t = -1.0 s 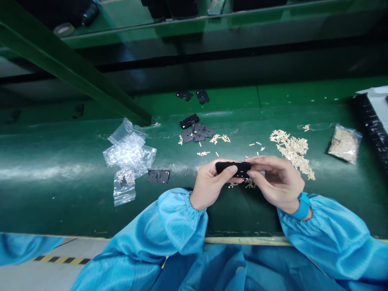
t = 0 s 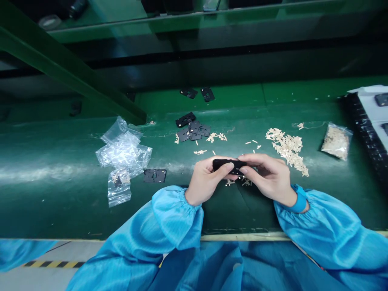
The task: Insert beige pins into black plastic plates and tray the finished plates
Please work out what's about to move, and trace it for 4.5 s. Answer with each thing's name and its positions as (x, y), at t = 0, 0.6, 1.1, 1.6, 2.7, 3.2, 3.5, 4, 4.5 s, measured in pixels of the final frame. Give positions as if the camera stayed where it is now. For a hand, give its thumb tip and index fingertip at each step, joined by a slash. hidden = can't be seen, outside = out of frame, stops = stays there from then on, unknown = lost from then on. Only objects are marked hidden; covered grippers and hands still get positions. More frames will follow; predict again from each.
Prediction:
black plastic plate: (230, 167) (229, 169) (217, 167) (268, 82) stops
black plastic plate: (207, 95) (207, 95) (207, 95) (207, 95) (188, 140) (210, 148) stops
left hand: (235, 164)/(237, 162) (235, 165)/(238, 162) (233, 157)/(232, 158) (223, 147)/(230, 152) (191, 133)/(198, 127) (219, 147)/(221, 146) stops
right hand: (241, 170)/(240, 159) (243, 169)/(247, 162) (237, 163)/(234, 156) (252, 111)/(255, 112) (230, 150)/(230, 149) (233, 176)/(231, 172) (232, 171)/(232, 174) (230, 171)/(230, 175) (234, 162)/(233, 165)

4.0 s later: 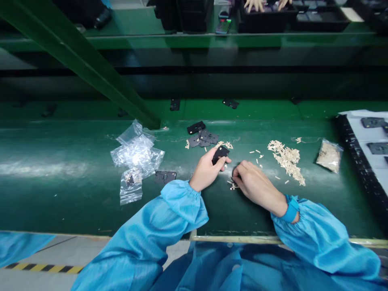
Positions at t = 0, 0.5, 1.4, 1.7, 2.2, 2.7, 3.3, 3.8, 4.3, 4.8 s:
black plastic plate: (220, 155) (222, 155) (229, 158) (232, 161) (236, 166) (241, 162) (239, 159) (240, 151) stops
left hand: (227, 156)/(227, 157) (228, 157)/(228, 156) (237, 164)/(233, 161) (238, 167)/(233, 164) (238, 173)/(236, 170) (246, 172)/(240, 167) (246, 167)/(240, 167) (246, 157)/(240, 155) stops
right hand: (234, 177)/(235, 180) (240, 169)/(238, 172) (241, 164)/(242, 164) (240, 168)/(243, 171) (247, 170)/(251, 169) (249, 163)/(252, 165) (251, 159)/(251, 162) stops

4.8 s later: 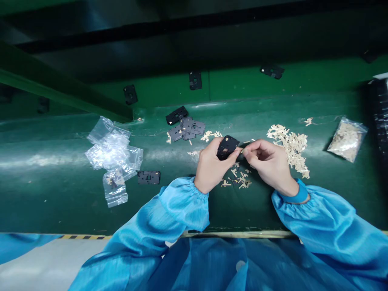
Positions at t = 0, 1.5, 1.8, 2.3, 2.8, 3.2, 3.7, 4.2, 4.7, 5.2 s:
black plastic plate: (227, 147) (225, 145) (228, 151) (232, 156) (229, 145) (233, 149) (228, 143) stops
left hand: (239, 151)/(232, 147) (235, 151)/(231, 143) (237, 156)/(235, 146) (243, 163)/(238, 151) (230, 143)/(237, 142) (238, 157)/(240, 134) (232, 148)/(226, 146) (235, 152)/(221, 151) stops
right hand: (242, 152)/(245, 155) (256, 144)/(253, 146) (256, 141)/(253, 138) (242, 162)/(243, 166) (250, 151)/(253, 151) (250, 146)/(250, 149) (249, 150)/(251, 151) (244, 156)/(246, 157) stops

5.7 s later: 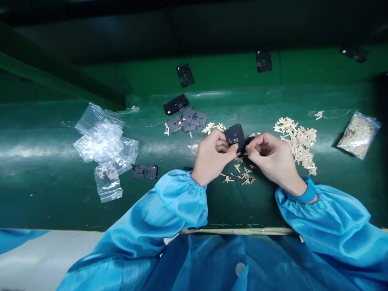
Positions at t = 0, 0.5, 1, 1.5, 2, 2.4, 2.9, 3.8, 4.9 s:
black plastic plate: (235, 139) (236, 139) (243, 141) (247, 143) (244, 140) (250, 148) (245, 139) (236, 139) (280, 46)
left hand: (239, 146)/(225, 146) (240, 146)/(225, 146) (245, 150)/(228, 147) (245, 151)/(233, 146) (245, 147)/(237, 146) (249, 152)/(242, 153) (244, 146)/(230, 146) (242, 143)/(230, 146) (239, 139)/(238, 141)
right hand: (246, 150)/(250, 151) (246, 149)/(252, 152) (247, 155)/(253, 158) (253, 152)/(253, 162) (247, 158)/(252, 160) (257, 154)/(256, 163) (254, 146)/(255, 155) (249, 153)/(252, 152) (272, 65)/(280, 73)

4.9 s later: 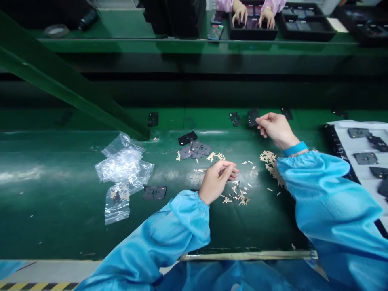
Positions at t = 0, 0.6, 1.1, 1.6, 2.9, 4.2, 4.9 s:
black plastic plate: (253, 118) (263, 118) stops
black plastic plate: (286, 114) (239, 119) (216, 160) (220, 159) (224, 165) (229, 170) (221, 164)
left hand: (235, 164)/(235, 167) (233, 163)/(233, 166) (225, 156)/(220, 157) (228, 159)/(224, 157) (235, 171)/(229, 165) (232, 173)/(230, 162) (227, 166)/(224, 156)
right hand: (254, 118)/(260, 122) (240, 122)/(245, 120) (237, 173)/(237, 174) (237, 174)/(239, 176) (237, 171)/(238, 172) (236, 174)/(237, 178) (238, 171)/(240, 173)

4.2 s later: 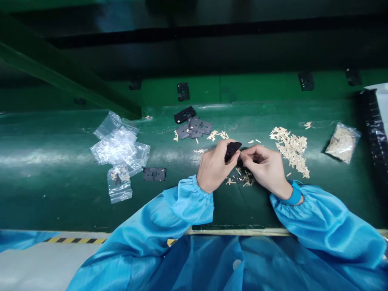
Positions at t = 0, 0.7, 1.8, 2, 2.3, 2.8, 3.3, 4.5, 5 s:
black plastic plate: (232, 150) (223, 144) (226, 145) (226, 145) (226, 145) (225, 147) (235, 156) (284, 101) (284, 102)
left hand: (236, 153)/(234, 142) (230, 146)/(227, 135) (236, 150)/(232, 144) (236, 151)/(233, 143) (236, 152)/(233, 142) (232, 149)/(231, 137) (244, 159)/(239, 148) (299, 113)/(290, 105) (296, 114)/(289, 108)
right hand: (240, 155)/(241, 159) (243, 152)/(245, 154) (244, 152)/(244, 153) (242, 157)/(239, 153) (243, 155)/(238, 154) (261, 137)/(262, 145) (244, 154)/(243, 166) (312, 116)/(299, 123) (311, 117)/(296, 121)

